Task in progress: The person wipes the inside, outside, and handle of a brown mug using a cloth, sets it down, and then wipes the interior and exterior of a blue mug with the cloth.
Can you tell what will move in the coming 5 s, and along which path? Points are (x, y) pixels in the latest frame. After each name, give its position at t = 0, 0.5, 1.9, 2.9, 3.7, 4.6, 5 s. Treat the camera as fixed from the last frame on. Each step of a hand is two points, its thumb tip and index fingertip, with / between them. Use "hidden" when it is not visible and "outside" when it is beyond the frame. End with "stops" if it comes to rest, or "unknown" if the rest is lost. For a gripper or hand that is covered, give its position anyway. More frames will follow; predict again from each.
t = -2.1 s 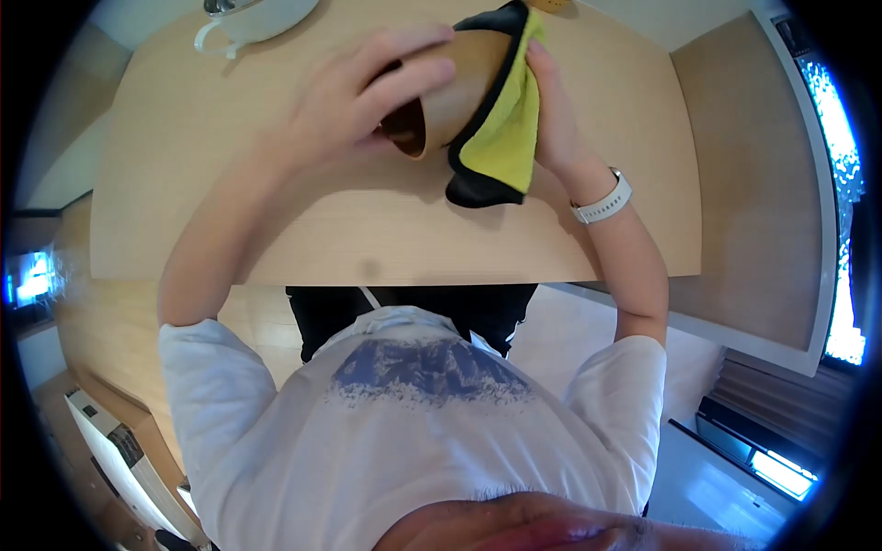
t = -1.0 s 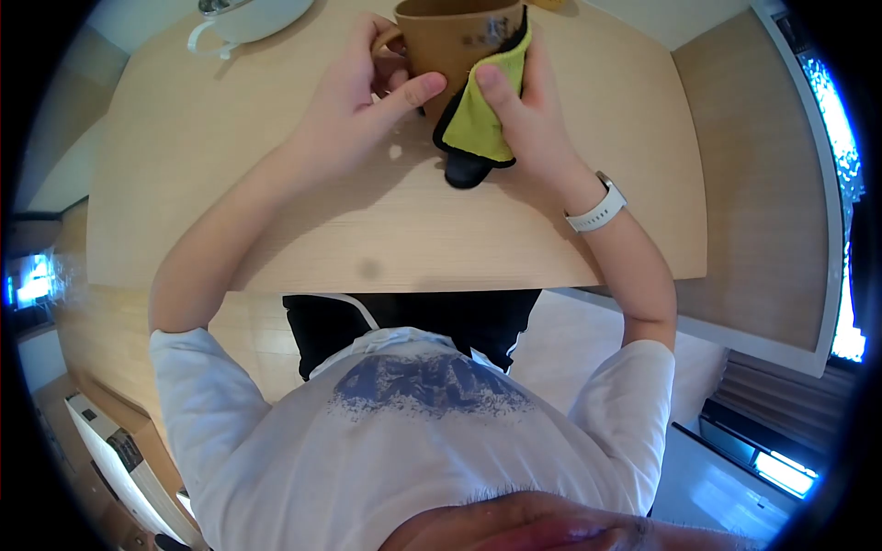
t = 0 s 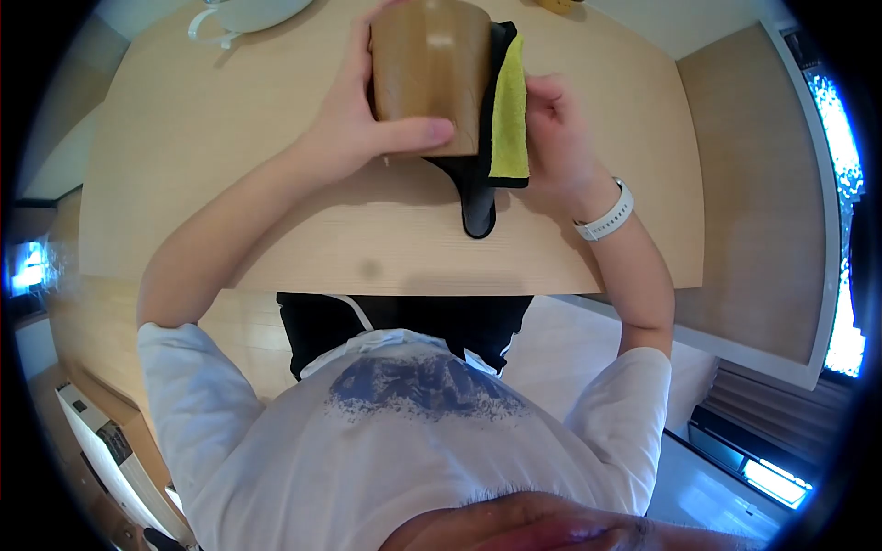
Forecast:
brown mug: (430, 77) (446, 108) (437, 120) (452, 79) (441, 45) (496, 74) (466, 116)
green and grey cloth: (502, 124) (489, 130) (495, 101) (521, 104) (503, 82) (555, 76) (514, 113)
left hand: (436, 124)/(401, 6) (447, 201)/outside (422, 99)/(430, 26) (455, 151)/(440, 47) (427, 124)/(445, 67) (496, 184)/outside (463, 155)/(477, 16)
right hand: (512, 69)/(450, 58) (459, 124)/(456, 48) (476, 93)/(456, 66) (450, 149)/(481, 51) (483, 140)/(511, 19) (492, 106)/(503, 27) (470, 124)/(458, 54)

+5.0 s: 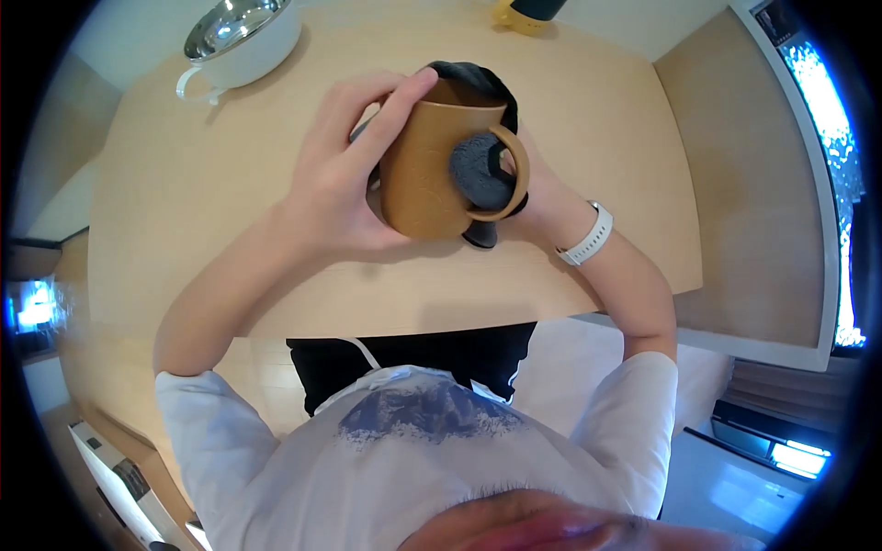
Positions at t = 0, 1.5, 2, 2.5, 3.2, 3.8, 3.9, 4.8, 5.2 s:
brown mug: (436, 165) (421, 148) (423, 149) (445, 102) (437, 116) (447, 170) (450, 171) (401, 105) (414, 104)
green and grey cloth: (482, 154) (482, 165) (496, 136) (509, 107) (489, 130) (518, 129) (520, 123) (450, 148) (462, 147)
left hand: (438, 202)/(429, 72) (432, 230)/(401, 63) (431, 226)/(399, 58) (449, 205)/(411, 68) (442, 227)/(425, 126) (415, 192)/(419, 93) (445, 216)/(442, 101) (367, 89)/(390, 94) (408, 139)/(396, 99)
right hand: (441, 172)/(425, 102) (450, 131)/(434, 103) (478, 103)/(435, 110) (473, 121)/(469, 88) (437, 167)/(476, 68) (478, 111)/(444, 75) (492, 102)/(459, 72) (410, 172)/(437, 98) (420, 168)/(432, 117)

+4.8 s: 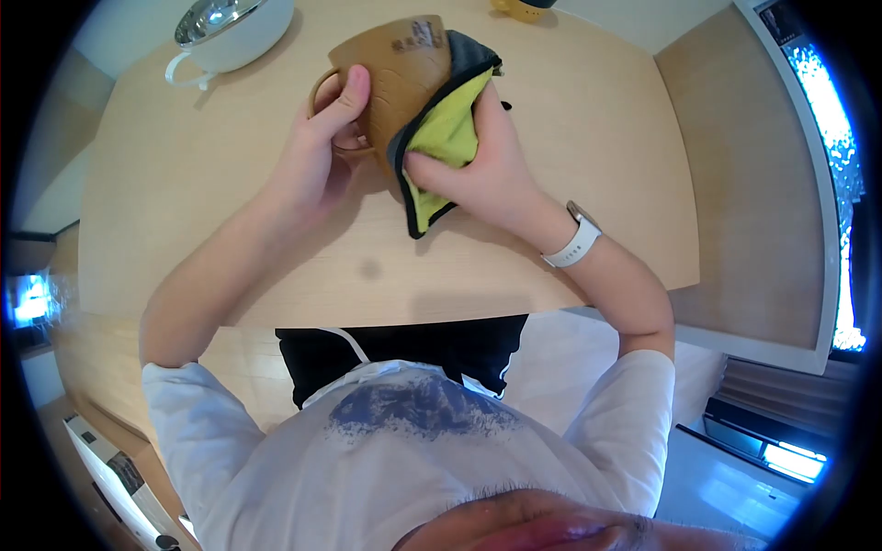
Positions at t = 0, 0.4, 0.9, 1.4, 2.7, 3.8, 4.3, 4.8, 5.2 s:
brown mug: (393, 85) (406, 84) (431, 126) (424, 95) (453, 123) (449, 129) (431, 136) (424, 110) (419, 106)
green and grey cloth: (444, 131) (456, 130) (508, 122) (464, 126) (546, 96) (513, 154) (483, 163) (479, 171) (507, 108)
left hand: (357, 67)/(383, 75) (399, 119)/(389, 80) (405, 146)/(408, 82) (411, 127)/(389, 50) (414, 159)/(376, 67) (432, 194)/(413, 37) (409, 208)/(404, 40) (429, 146)/(410, 59) (420, 169)/(398, 71)
right hand: (401, 155)/(432, 79) (412, 151)/(426, 99) (481, 101)/(470, 81) (422, 129)/(448, 58) (410, 212)/(469, 67) (463, 117)/(455, 84) (442, 150)/(429, 99) (449, 110)/(442, 66) (450, 142)/(461, 70)

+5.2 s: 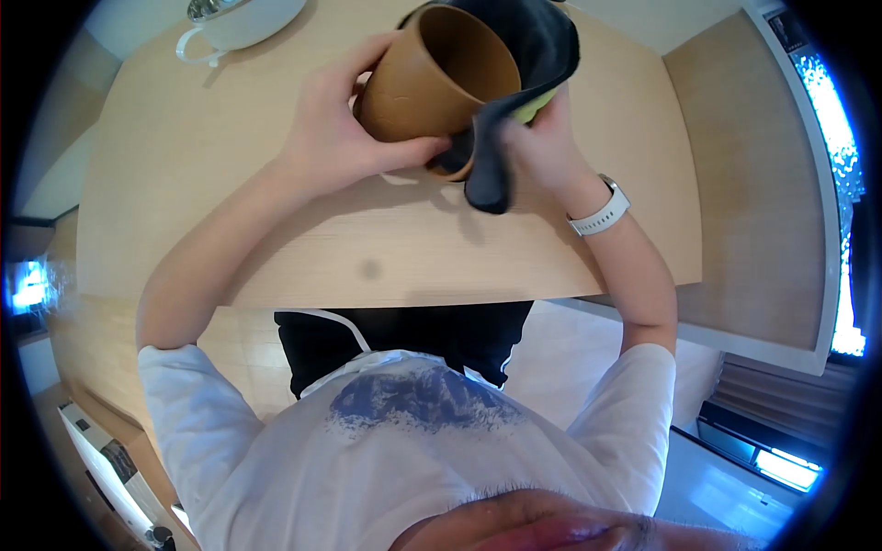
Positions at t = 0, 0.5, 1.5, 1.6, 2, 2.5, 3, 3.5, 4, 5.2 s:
brown mug: (436, 80) (451, 81) (445, 57) (446, 49) outside outside outside stops
green and grey cloth: (526, 85) (527, 108) (502, 103) (514, 86) (521, 64) (570, 46) (640, 58) (500, 77) (513, 89) (478, 96)
blue and yellow mug: (537, 2) (537, 2) (537, 2) (537, 2) (537, 2) (537, 2) outside (495, 22) (486, 53) (441, 35)
left hand: (435, 143)/(416, 42) (450, 120)/(462, 12) (397, 89)/(448, 35) (447, 96)/outside (422, 42)/(388, 35) outside outside (426, 109)/(447, 63) (452, 125)/(433, 33) (429, 112)/(410, 11)
right hand: (468, 116)/(481, 45) (478, 120)/(480, 68) (522, 41)/(476, 46) (499, 61)/(495, 31) (550, 34)/(519, 29) (614, 38)/(579, 22) (673, 58)/(645, 32) (464, 85)/(516, 1) (480, 130)/(491, 26) (448, 139)/(486, 38)

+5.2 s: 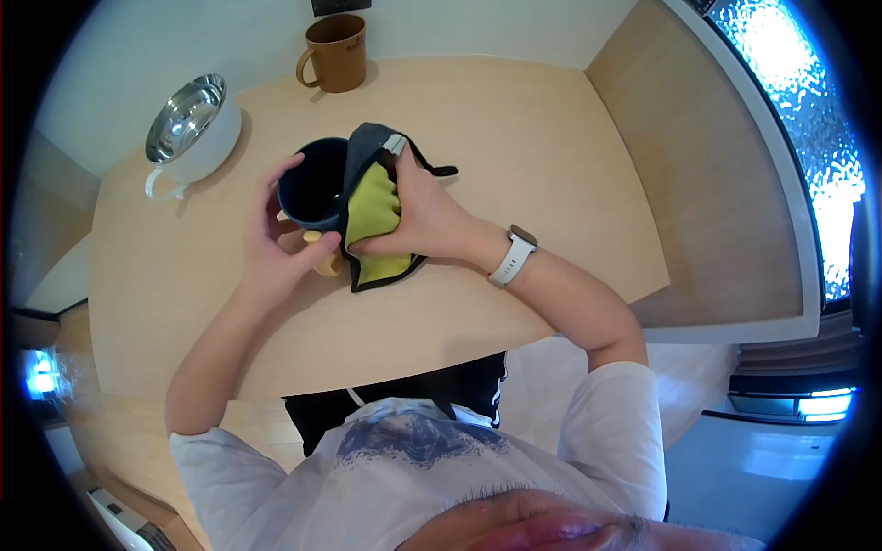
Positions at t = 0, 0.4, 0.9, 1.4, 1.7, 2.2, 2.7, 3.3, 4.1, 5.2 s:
green and grey cloth: (375, 207) (383, 258) (401, 279) (380, 270) (404, 341) (392, 244) (365, 266) (385, 274) stops
blue and yellow mug: (317, 190) (345, 209) (336, 259) (340, 277) (354, 341) (365, 198) (369, 203) (370, 201) (370, 195) (363, 199)
left hand: (336, 236)/(304, 157) (353, 262)/(313, 163) (342, 319)/(302, 203) (372, 320)/(364, 260) (370, 397)/(382, 342) (352, 273)/(298, 176) (307, 236)/(315, 184) (311, 221)/(318, 194) (338, 249)/(320, 190) (344, 263)/(311, 193)
right hand: (358, 250)/(373, 150) (353, 273)/(355, 159) (376, 319)/(328, 226) (355, 315)/(337, 229) (403, 381)/(341, 324) (339, 265)/(369, 157) (362, 272)/(355, 174) (386, 255)/(346, 192) (380, 255)/(351, 176) (375, 268)/(351, 174)

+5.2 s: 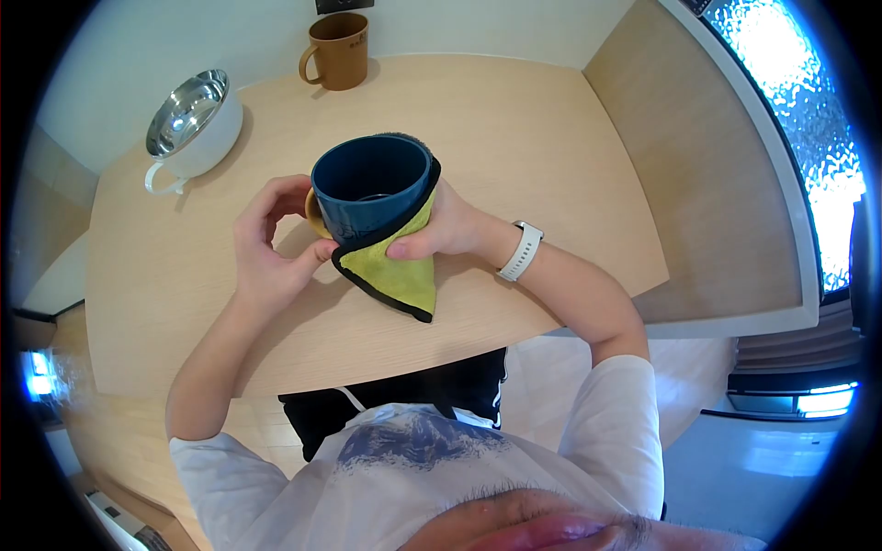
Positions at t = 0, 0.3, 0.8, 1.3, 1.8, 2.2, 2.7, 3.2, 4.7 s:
green and grey cloth: (393, 262) (391, 262) (401, 222) (387, 227) (390, 248) (404, 255) (410, 236) (413, 227) (379, 188)
blue and yellow mug: (369, 189) (365, 188) (382, 159) (361, 177) (362, 170) (360, 183) (348, 184) (342, 187) (311, 216)
left hand: (350, 253)/(316, 184) (349, 247)/(311, 185) (355, 265)/(344, 212) (343, 251)/(314, 190) (296, 191)/(309, 160) (290, 185)/(309, 163) (296, 198)/(304, 194) (300, 208)/(304, 219) (289, 201)/(294, 155)
right hand: (381, 257)/(357, 165) (373, 259)/(357, 165) (359, 227)/(396, 123) (355, 243)/(370, 151) (380, 218)/(354, 163) (397, 225)/(363, 173) (405, 180)/(366, 167) (400, 166)/(366, 167) (392, 233)/(372, 195)

